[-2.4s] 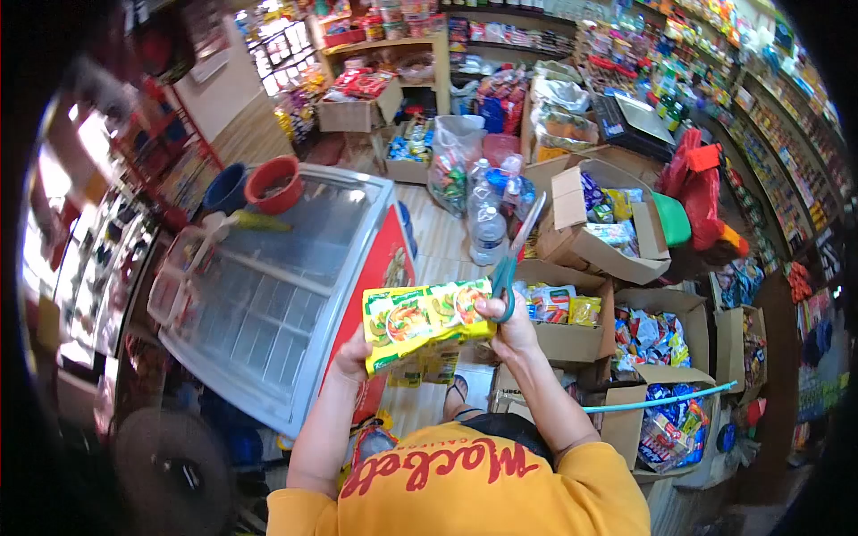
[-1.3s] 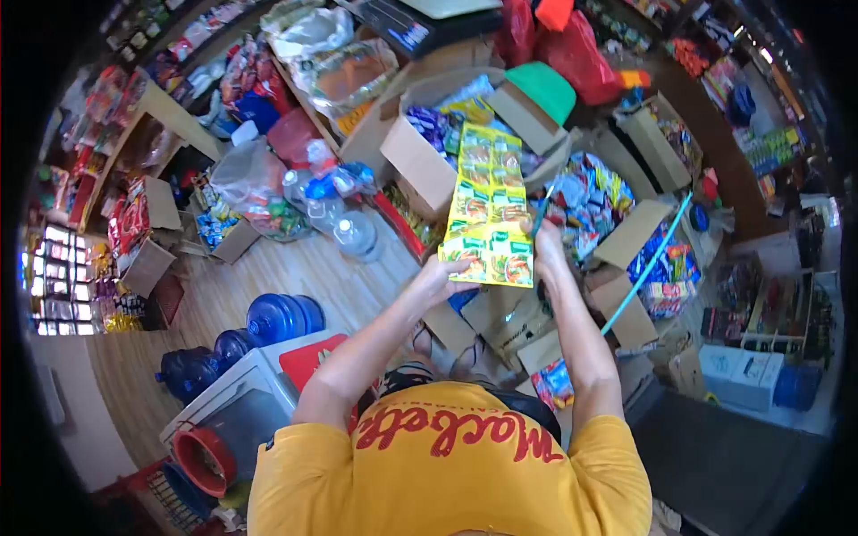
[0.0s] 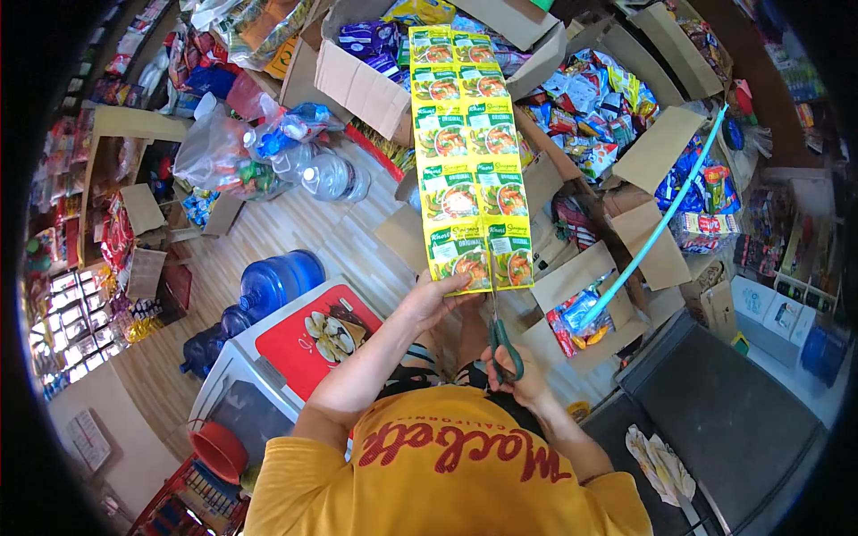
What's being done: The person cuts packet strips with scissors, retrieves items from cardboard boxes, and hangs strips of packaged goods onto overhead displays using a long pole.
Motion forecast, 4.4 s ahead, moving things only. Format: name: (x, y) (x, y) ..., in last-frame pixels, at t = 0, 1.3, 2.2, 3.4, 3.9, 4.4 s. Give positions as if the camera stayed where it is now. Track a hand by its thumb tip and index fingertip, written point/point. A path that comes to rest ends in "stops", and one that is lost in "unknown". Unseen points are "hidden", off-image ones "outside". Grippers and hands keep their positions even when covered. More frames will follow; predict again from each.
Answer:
green-handled scissors: (497, 331) (478, 307) (470, 293) (474, 238) (472, 218) (472, 201)
yellow Knorr sachet strip: (466, 161) (447, 159) (438, 160) (437, 165) (438, 171) (444, 169)
left hand: (468, 274)/(471, 259) (453, 296)/(458, 278) (442, 301)/(451, 281) (445, 315)/(454, 295) (446, 319)/(453, 294) (445, 325)/(453, 305)
right hand: (499, 346)/(487, 358) (476, 317)/(467, 334) (465, 290)/(453, 303) (461, 227)/(458, 243) (459, 211)/(455, 224) (458, 191)/(456, 203)

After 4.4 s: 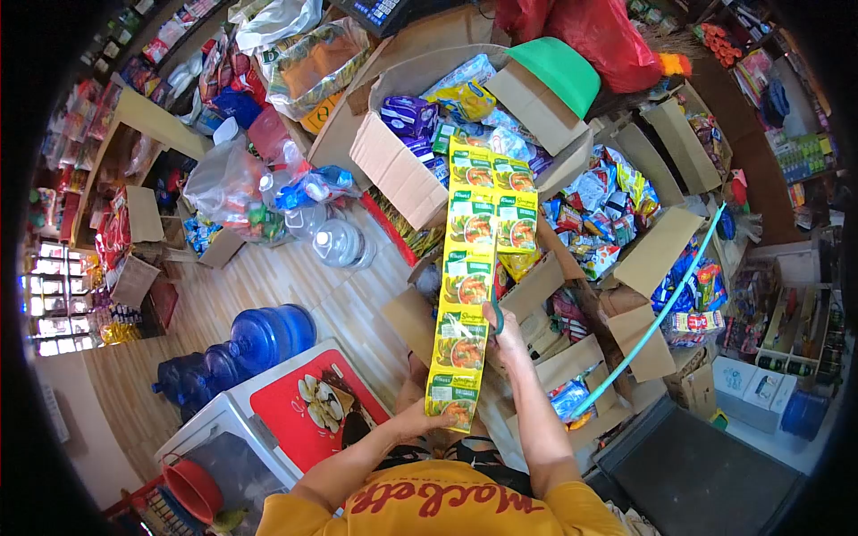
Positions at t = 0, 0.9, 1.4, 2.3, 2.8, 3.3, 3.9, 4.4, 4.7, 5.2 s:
green-handled scissors: (496, 312) (496, 294) (493, 296) (473, 394) (441, 484) (443, 507) (441, 498) (434, 507) (437, 520) (444, 492)
yellow Knorr sachet strip: (471, 275) (469, 272) (468, 245) (390, 303) (299, 441) (261, 474) outside outside (304, 524) (344, 494)
left hand: (457, 420)/(464, 402) (453, 421)/(460, 405) (430, 338)/(428, 297) (355, 355)/(386, 283) (245, 473)/(268, 391) (248, 510)/(230, 428) outside/(163, 473) outside/(229, 497) (244, 528)/(251, 482) (280, 514)/(309, 449)
right hand: (486, 302)/(480, 312) (484, 287)/(479, 295) (482, 299)/(480, 300) (478, 436)/(475, 428) outside/(440, 499) outside/(449, 522) (434, 535)/(444, 516) outside/(436, 521) outside (440, 526)/(451, 515)

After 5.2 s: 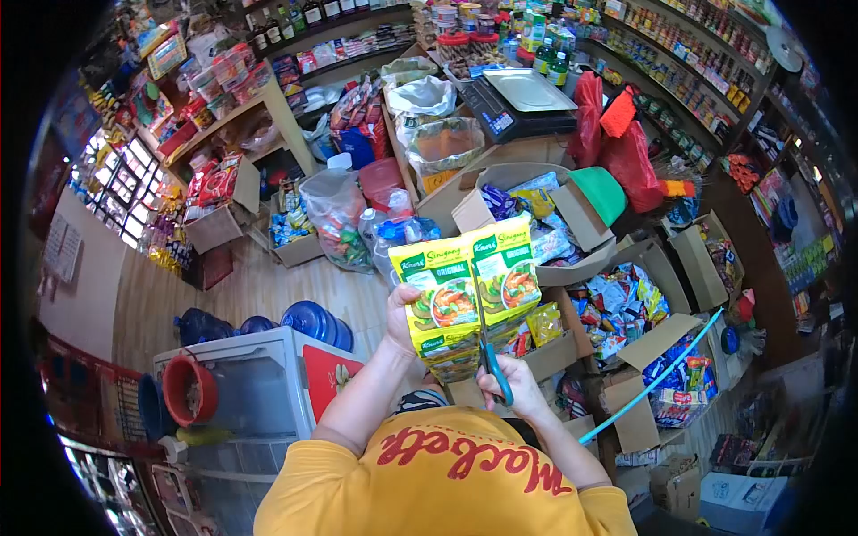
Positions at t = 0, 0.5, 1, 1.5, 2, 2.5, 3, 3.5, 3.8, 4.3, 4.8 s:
green-handled scissors: (488, 354) (473, 288) (479, 281) (530, 250) (523, 249) (540, 200) (519, 101) (523, 101) (523, 101) (523, 101) hidden
yellow Knorr sachet strip: (463, 287) (453, 221) (430, 196) (426, 204) (426, 232) (415, 247) (407, 234) (412, 231) (400, 256) (393, 294) (421, 269)
yellow Knorr sachet strip: hidden hidden hidden hidden hidden hidden hidden (446, 210) (465, 219) (433, 282) hidden
left hand: (418, 292)/(456, 264) (417, 216)/(450, 204) (395, 188)/(416, 184) (395, 197)/(416, 191) (393, 225)/(412, 216) (385, 241)/(402, 234) (381, 235)/(398, 234) (400, 235)/(416, 235) (393, 260)/(401, 246) (393, 285)/(400, 261) (439, 339)/(431, 313)
right hand: (478, 378)/(484, 382) (455, 298)/(461, 303) (473, 280)/(473, 285) (531, 256)/(541, 257) (527, 256)/(533, 255) (535, 205)/(537, 203) (524, 98)/(527, 100) (467, 185)/(446, 194) (470, 217)/(466, 199) (430, 257)/(419, 231) (435, 262)/(438, 238)

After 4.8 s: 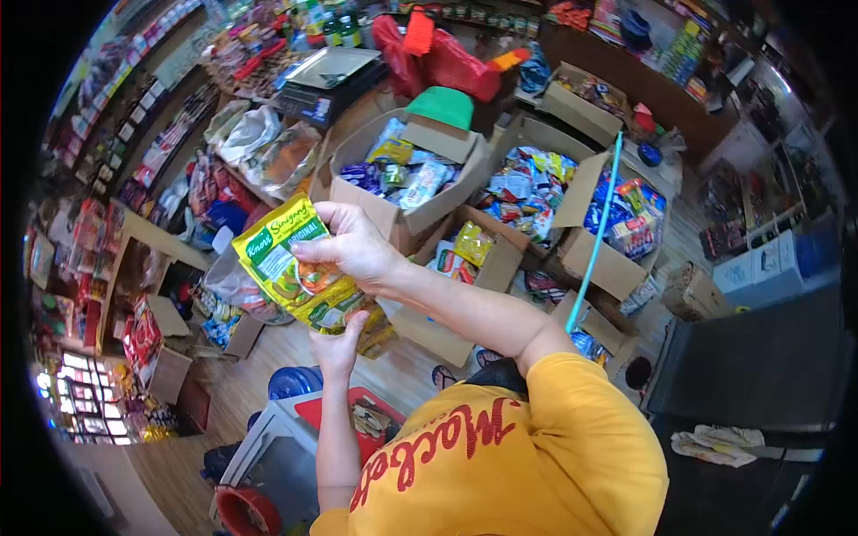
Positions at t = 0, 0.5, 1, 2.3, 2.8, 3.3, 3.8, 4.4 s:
long teal pole: (601, 234) (599, 231) (509, 280) (219, 237) (253, 325) (304, 410) (226, 336) (101, 322)
yellow Knorr sachet strip: (300, 268) (390, 321) (401, 351) hidden hidden hidden hidden hidden
left hand: (364, 315)/(344, 299) (403, 326)/(392, 314) (403, 357)/(394, 343) unknown
right hand: (294, 252)/(286, 232) (566, 243)/(578, 231) (549, 217)/(558, 215) (409, 352)/(396, 351) (320, 420)/(318, 428) (277, 416)/(262, 420) (174, 326)/(182, 344) (77, 292)/(96, 336)

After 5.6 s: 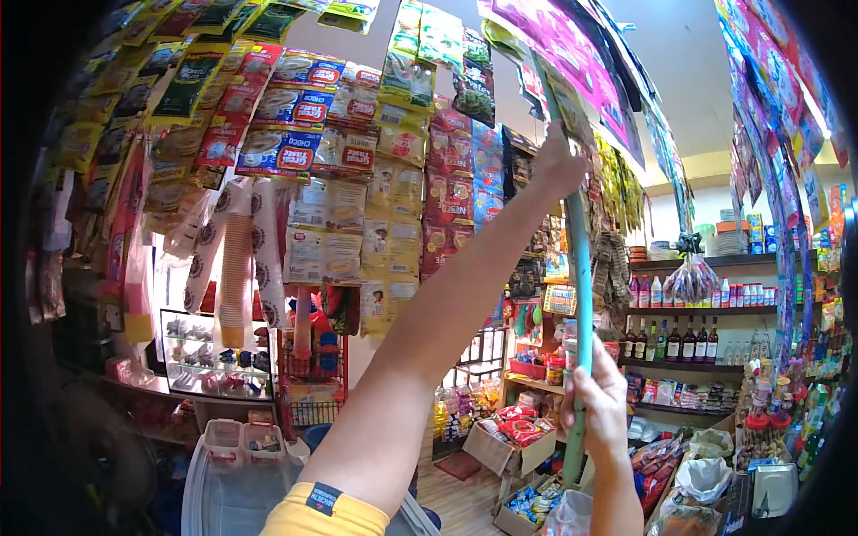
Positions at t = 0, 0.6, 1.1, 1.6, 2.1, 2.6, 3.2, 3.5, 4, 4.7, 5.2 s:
long teal pole: (582, 268) (593, 249) (553, 206) (437, 284) (430, 335) (514, 319) (499, 274) (519, 260) (482, 251) (471, 278) (429, 278)
yellow Knorr sachet strip: (556, 87) (521, 46) (473, 29) (422, 69) (391, 147) (368, 153) (332, 226) (383, 282) (323, 236) hidden hidden
left hand: (578, 160)/(561, 130) (569, 130)/(539, 105) (555, 129)/(521, 87) (455, 107)/(430, 71) (382, 121)/(383, 93) (364, 116)/(369, 104) (363, 109)/(358, 106) (355, 94)/(359, 93) (344, 84)/(344, 82) unknown
right hand: (579, 371)/(586, 331) (594, 327)/(594, 291) (560, 246)/(549, 222) (430, 440)/(451, 391) (436, 516)/(434, 518) (470, 498)/(492, 470) (489, 424)/(513, 393) (507, 409)/(525, 379) (478, 453)/(498, 418) (457, 472)/(472, 442) (436, 485)/(442, 453)

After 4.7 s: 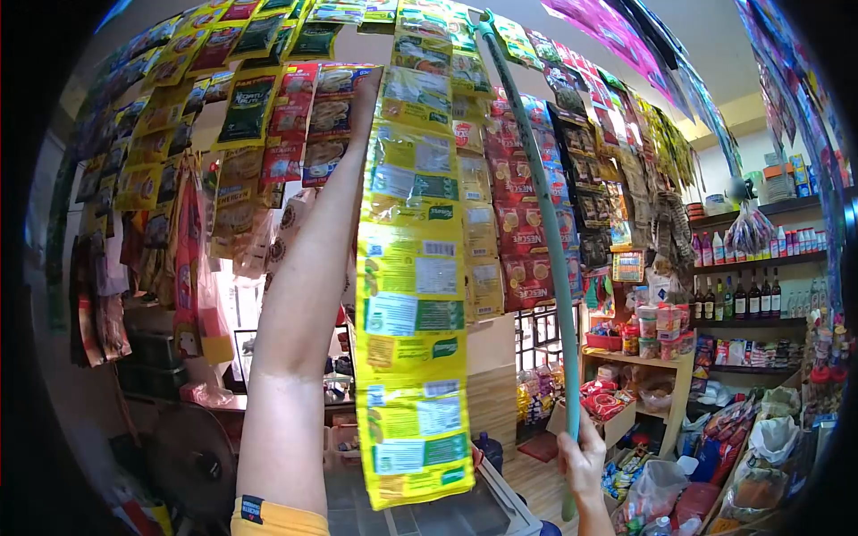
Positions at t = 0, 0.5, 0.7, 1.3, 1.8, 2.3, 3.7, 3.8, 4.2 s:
long teal pole: (556, 248) (517, 254) (522, 245) (584, 232) (582, 272) (588, 271) (591, 234) (593, 237) (606, 242)
yellow Knorr sachet strip: hidden hidden hidden hidden hidden hidden (425, 233) (421, 234) (397, 262)
yellow Knorr sachet strip: hidden (474, 196) (474, 196) (474, 196) (474, 196) (474, 196) (496, 52) (499, 58) (535, 84)
right hand: (562, 437)/(573, 405) (542, 452)/(545, 421) (537, 418)/(535, 387) (599, 329)/(590, 309) (587, 449)/(590, 423) (584, 457)/(592, 431) (613, 356)/(605, 333) (612, 368)/(604, 344) (614, 434)/(630, 406)

